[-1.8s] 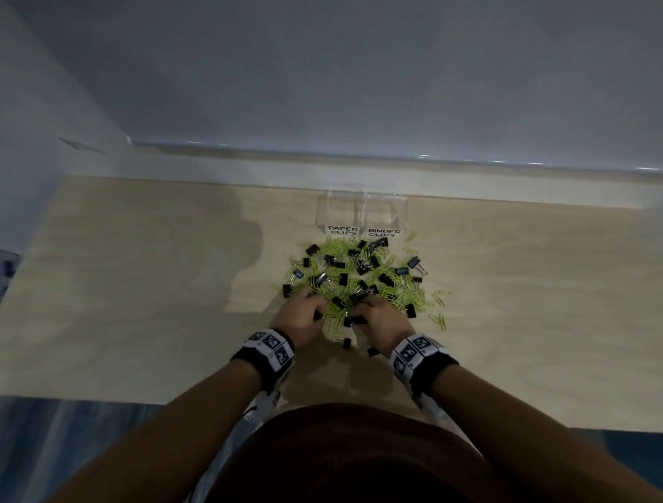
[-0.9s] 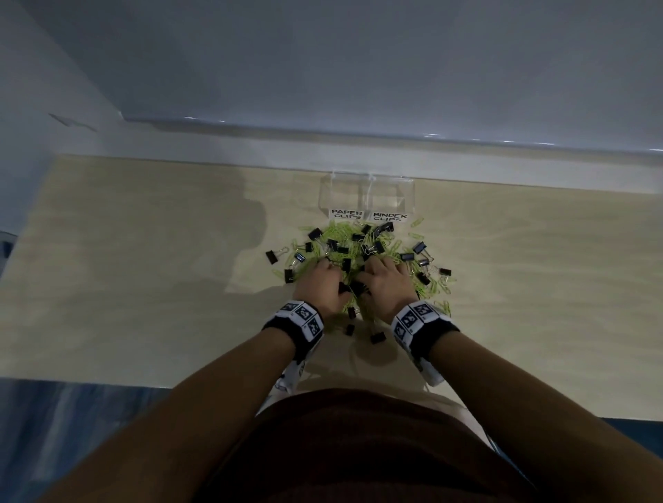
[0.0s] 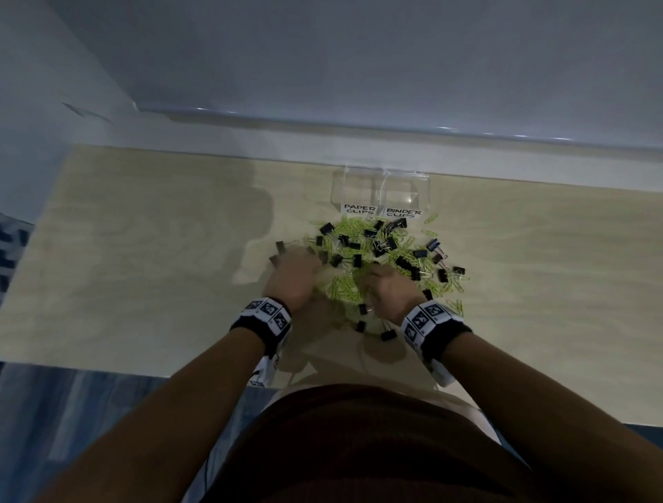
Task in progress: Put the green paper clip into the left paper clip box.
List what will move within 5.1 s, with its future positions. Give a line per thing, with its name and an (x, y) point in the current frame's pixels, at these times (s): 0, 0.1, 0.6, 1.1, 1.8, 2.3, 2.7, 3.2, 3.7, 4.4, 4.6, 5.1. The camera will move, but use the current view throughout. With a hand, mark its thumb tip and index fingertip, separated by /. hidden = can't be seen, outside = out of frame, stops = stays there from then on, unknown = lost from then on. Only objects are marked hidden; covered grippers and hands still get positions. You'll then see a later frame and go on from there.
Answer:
bunch of green paper clips: hidden hidden (348, 279) (362, 225) (360, 195) (360, 195) (360, 195) hidden hidden hidden hidden hidden
bunch of green paper clips: hidden hidden hidden hidden hidden (349, 281) (358, 274) (364, 191) hidden hidden hidden hidden
left hand: (313, 273)/(317, 266) (313, 279)/(316, 268) (335, 285)/(333, 276) (348, 235)/(350, 234) (339, 281)/(339, 276) (344, 284)/(340, 274) (342, 275)/(338, 277) (357, 198)/(352, 185) (329, 263)/(332, 248) (280, 267)/(285, 260) (276, 273)/(280, 262) (270, 276)/(268, 263)
right hand: (374, 293)/(359, 285) (375, 290)/(366, 283) (366, 284)/(361, 276) (383, 224)/(381, 224) (374, 288)/(360, 287) (374, 300)/(363, 286) (383, 277)/(378, 279) (379, 191)/(377, 180) (343, 271)/(345, 263) (320, 275)/(314, 267) (318, 278)/(312, 275) (366, 258)/(354, 256)

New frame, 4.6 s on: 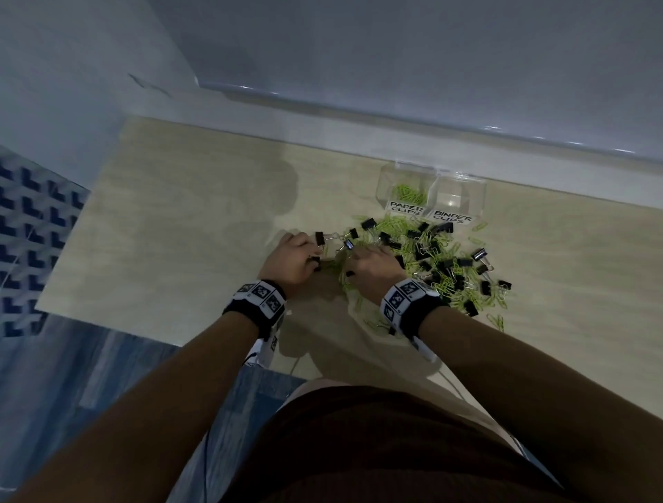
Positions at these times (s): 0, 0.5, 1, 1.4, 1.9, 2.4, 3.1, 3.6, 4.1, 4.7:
bunch of green paper clips: hidden hidden hidden hidden hidden hidden (355, 267) (347, 260) (368, 286) (387, 283)
left hand: (313, 263)/(318, 253) (308, 266)/(308, 253) (308, 242)/(309, 221) (322, 236)/(324, 226) (354, 236)/(355, 224) (376, 232)/(380, 216) (352, 243)/(357, 232) (335, 270)/(335, 242) (357, 301)/(343, 253) (369, 286)/(369, 281)
right hand: (355, 274)/(349, 270) (407, 260)/(395, 257) (362, 244)/(343, 233) (370, 250)/(360, 246) (407, 231)/(405, 230) (389, 246)/(389, 231) (372, 263)/(359, 248) (376, 262)/(354, 244) (393, 292)/(375, 264) (401, 282)/(396, 281)

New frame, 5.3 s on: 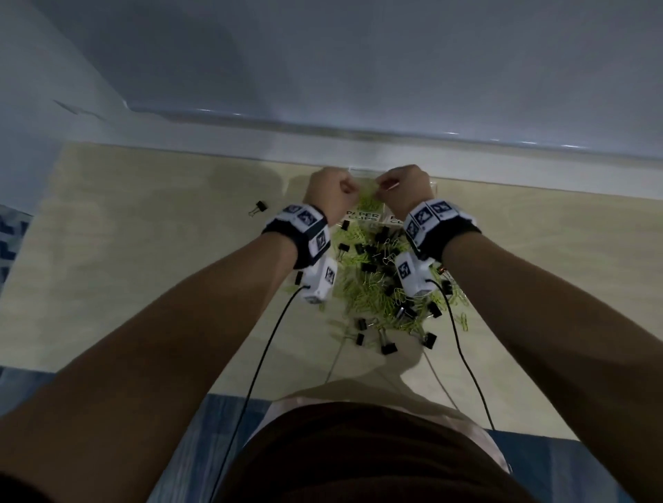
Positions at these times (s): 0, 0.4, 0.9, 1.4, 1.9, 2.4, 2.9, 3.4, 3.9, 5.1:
left hand: (357, 191)/(359, 190) (349, 239)/(347, 241) (302, 246)/(304, 235) (287, 268)/(296, 254) (330, 239)/(344, 228) (312, 242)/(313, 239) (347, 308)/(352, 305) (358, 336)/(365, 321) (301, 300)/(298, 277) (338, 297)/(337, 256)
right hand: (377, 191)/(376, 183) (377, 265)/(364, 264) (389, 266)/(387, 265) (411, 258)/(396, 245) (376, 267)/(361, 249) (425, 256)/(432, 258) (414, 289)/(410, 287) (391, 350)/(393, 339) (372, 332)/(366, 317) (369, 291)/(344, 261)

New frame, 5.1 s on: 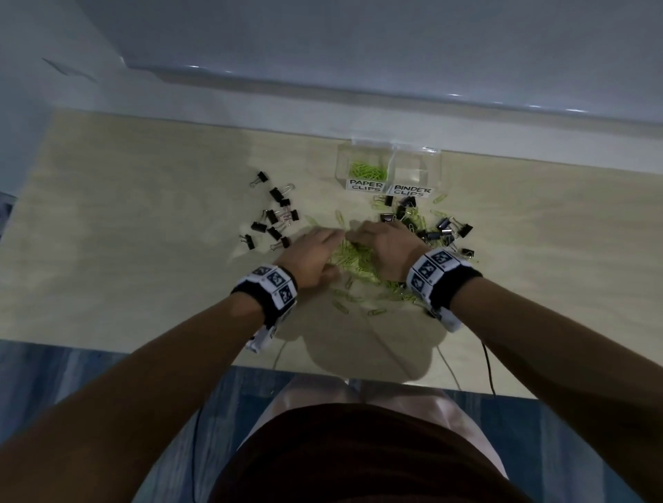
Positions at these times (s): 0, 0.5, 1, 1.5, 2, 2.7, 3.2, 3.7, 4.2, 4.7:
black binder clip: hidden hidden hidden hidden hidden hidden hidden hidden (344, 213) (330, 200)
bunch of green paper clips: (353, 256) (356, 252) (373, 187) (369, 170) hidden hidden hidden hidden hidden hidden
bunch of green paper clips: hidden hidden hidden hidden (352, 263) (354, 230) (381, 163) hidden hidden hidden
left hand: (342, 267)/(341, 227) (343, 254)/(344, 248) (359, 194)/(359, 192) (351, 170)/(352, 165) (350, 288)/(343, 250) (348, 236)/(348, 233) (377, 160)/(375, 161) (381, 246)/(391, 239) (337, 215)/(333, 203) (387, 233)/(395, 215)
right hand: (374, 260)/(348, 231) (371, 253)/(355, 240) (386, 192)/(388, 190) (395, 176)/(382, 172) (371, 264)/(357, 246) (394, 170)/(391, 171) (418, 242)/(406, 243) (400, 261)/(403, 252) (458, 234)/(459, 236) (404, 249)/(400, 246)

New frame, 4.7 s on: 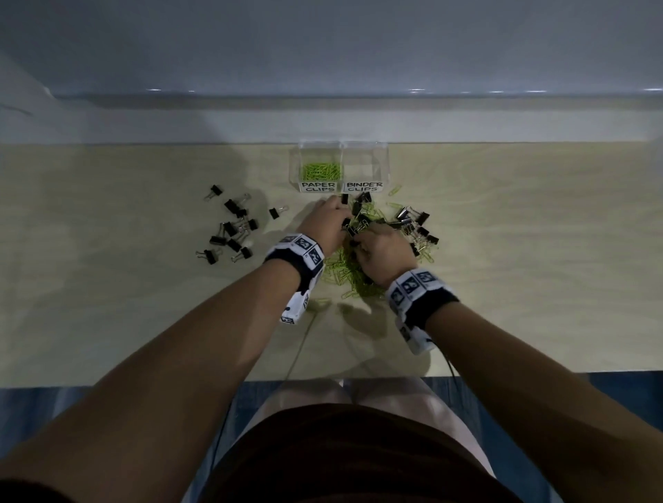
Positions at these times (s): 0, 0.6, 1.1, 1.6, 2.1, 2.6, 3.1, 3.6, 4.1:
black binder clip: (346, 223) (309, 222) (276, 220) stops
black binder clip: hidden hidden (364, 256) (335, 241) (304, 225) (304, 225) hidden hidden hidden
black binder clip: hidden hidden hidden hidden hidden (357, 257) (315, 225) (264, 261) (264, 261)
black binder clip: hidden hidden (420, 231) (444, 246) (444, 246) (444, 246) hidden hidden hidden
left hand: (344, 231)/(352, 213) (299, 220)/(305, 212) (362, 255)/(367, 245) (327, 235)/(335, 225) (342, 246)/(340, 250) (354, 261)/(361, 253) (306, 221)/(316, 207) (279, 226)/(287, 215) (298, 264)/(298, 262)
right hand: (361, 245)/(358, 243) (354, 238)/(355, 231) (432, 231)/(422, 228) (395, 273)/(385, 268) (381, 288)/(384, 273) (386, 284)/(395, 280) (439, 250)/(438, 239) (345, 244)/(328, 225) (360, 272)/(328, 251)

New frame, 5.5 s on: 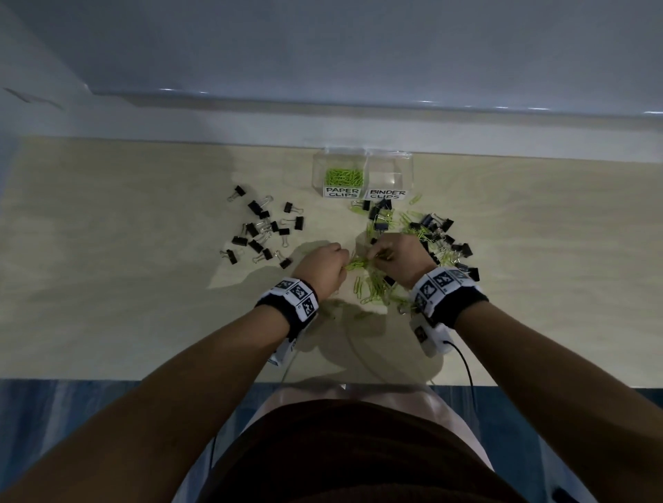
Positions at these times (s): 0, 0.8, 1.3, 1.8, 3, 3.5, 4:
bunch of green paper clips: (358, 263) (351, 169) hidden hidden hidden hidden hidden
bunch of green paper clips: hidden hidden hidden hidden (377, 276) (363, 277) (367, 266)
left hand: (344, 267)/(345, 263) (346, 166)/(347, 164) (346, 283)/(349, 252) (344, 272)/(347, 267) (372, 263)/(368, 244) (356, 292)/(357, 264) (348, 261)/(344, 261)
right hand: (375, 261)/(369, 260) (388, 202)/(374, 201) (375, 298)/(355, 260) (373, 274)/(367, 270) (386, 270)/(378, 260) (376, 283)/(369, 265) (379, 263)/(371, 259)

